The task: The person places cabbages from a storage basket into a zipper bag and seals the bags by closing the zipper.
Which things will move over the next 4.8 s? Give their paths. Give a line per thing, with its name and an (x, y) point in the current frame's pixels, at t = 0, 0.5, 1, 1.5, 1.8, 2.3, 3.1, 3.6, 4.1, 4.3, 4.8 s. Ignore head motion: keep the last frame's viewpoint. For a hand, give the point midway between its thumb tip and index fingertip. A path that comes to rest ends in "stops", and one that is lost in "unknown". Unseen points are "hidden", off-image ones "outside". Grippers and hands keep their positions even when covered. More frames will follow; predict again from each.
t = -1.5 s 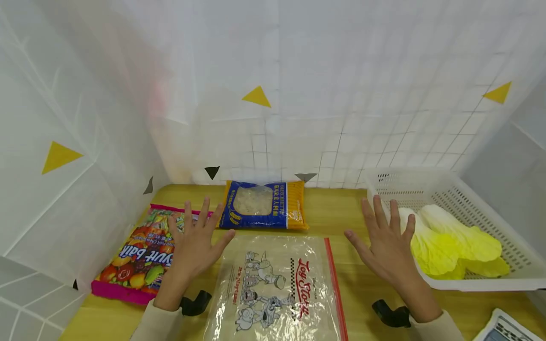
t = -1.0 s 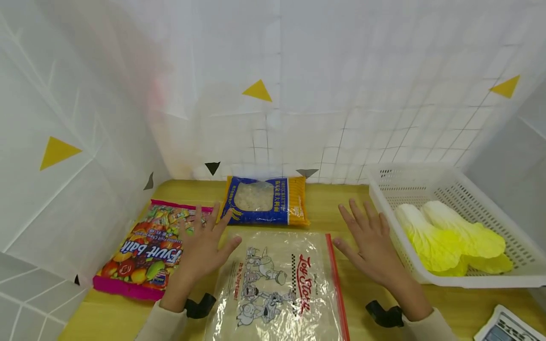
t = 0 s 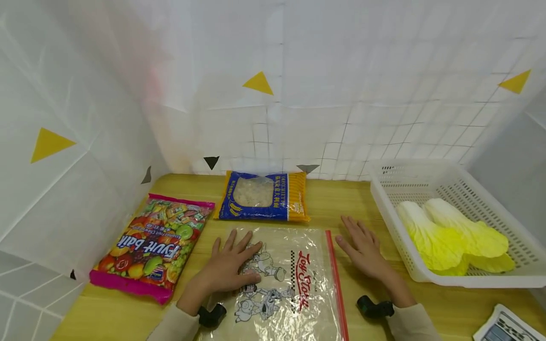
clear Toy Story zipper bag with red zipper: (277, 285) (278, 287) (277, 283) (284, 282) (281, 277) (259, 256) (260, 266) (252, 250) (252, 242) stops
left hand: (266, 258) (269, 260) (270, 258) (269, 255) (266, 241) (236, 226) (267, 261) (254, 250) (280, 268) (283, 263) (290, 272)

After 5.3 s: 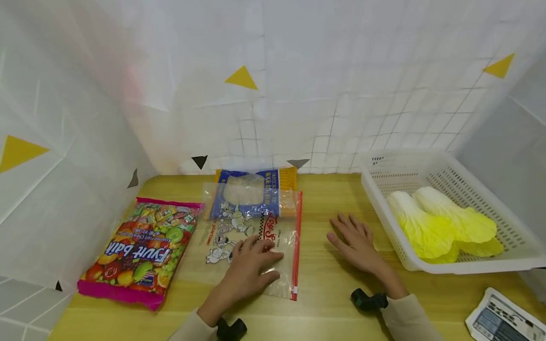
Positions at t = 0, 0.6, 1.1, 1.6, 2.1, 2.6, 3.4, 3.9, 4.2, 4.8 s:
left hand: (288, 265) (284, 264) (284, 266) (282, 259) (283, 257) (285, 256) (283, 254) (281, 253) (278, 248) (278, 247)

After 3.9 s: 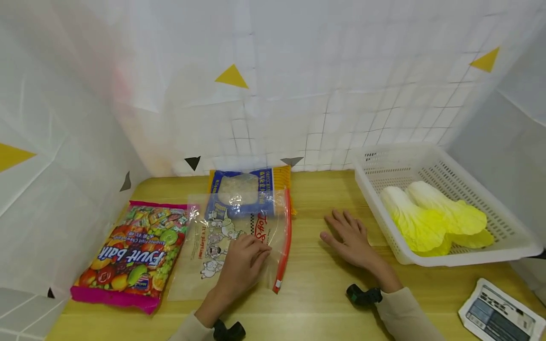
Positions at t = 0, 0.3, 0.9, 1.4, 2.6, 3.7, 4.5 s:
yellow-white napa cabbage: (413, 222) (413, 222) (413, 222) (413, 222) (413, 222) (409, 220) (399, 183)
right hand: (329, 226) (320, 220) (365, 191) (413, 185) (405, 207) (409, 209) (405, 176)

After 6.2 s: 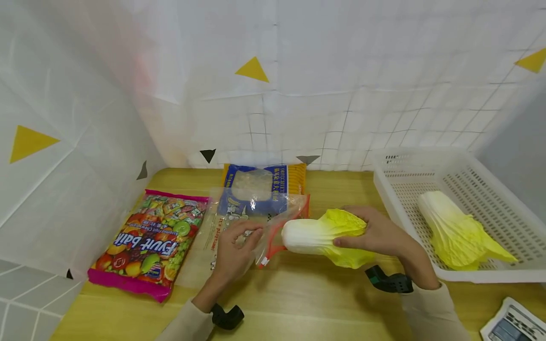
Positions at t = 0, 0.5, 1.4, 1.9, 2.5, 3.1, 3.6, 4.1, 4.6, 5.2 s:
clear Toy Story zipper bag with red zipper: (246, 234) (242, 234) (249, 251) (245, 257) (250, 256) (255, 208) (254, 217) (253, 218) (257, 210) (256, 214)
yellow-white napa cabbage: (328, 237) (326, 236) (333, 244) (315, 251) (318, 258) (305, 222) (298, 225) (292, 237) (283, 221) (270, 225)
left hand: (270, 230) (269, 227) (278, 237) (282, 243) (286, 250) (274, 233) (275, 231) (273, 232) (270, 228) (274, 234)
right hand: (337, 227) (339, 226) (337, 236) (324, 248) (330, 253) (318, 218) (307, 222) (309, 236) (304, 223) (293, 229)

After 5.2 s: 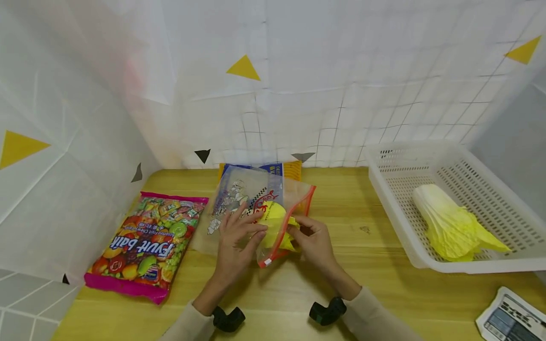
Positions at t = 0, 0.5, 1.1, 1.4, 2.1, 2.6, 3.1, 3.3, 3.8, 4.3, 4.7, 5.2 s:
yellow-white napa cabbage: (266, 224) (259, 226) (257, 228) stops
yellow-white napa cabbage: (451, 224) (451, 224) (451, 224) (451, 224) (451, 224) (451, 224) (451, 224) (451, 224) (454, 222) (457, 209) (431, 165) (359, 182)
left hand: (270, 232) (271, 232) (271, 232) (270, 230) (264, 234) (261, 230) (260, 229) (260, 228) (260, 228) (258, 226) stops
right hand: (289, 227) (282, 237) (278, 241) (285, 234) (300, 229) (315, 218) (372, 195) (408, 188) (450, 207) (464, 199) (438, 163) (372, 181)

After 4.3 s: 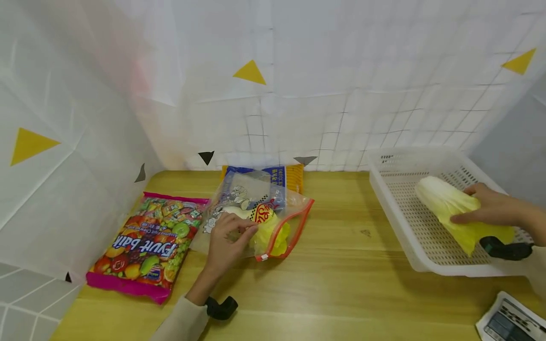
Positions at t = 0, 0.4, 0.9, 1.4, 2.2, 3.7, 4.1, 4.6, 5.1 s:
clear Toy Story zipper bag with red zipper: (253, 215) (254, 214) (254, 213) (253, 213) (253, 212) (248, 210) (247, 211) (239, 217) (233, 228)
yellow-white napa cabbage: (258, 227) (258, 227) (258, 227) (258, 227) (258, 227) (258, 227) (257, 232) (254, 229) (252, 250)
yellow-white napa cabbage: (458, 213) (433, 168) (362, 184) (334, 195) (330, 229) (296, 229) (294, 220) (287, 212) (289, 235)
right hand: (465, 203) (439, 167) (374, 183) (347, 196) (341, 225) (305, 227) (304, 220) (299, 219) (300, 232)

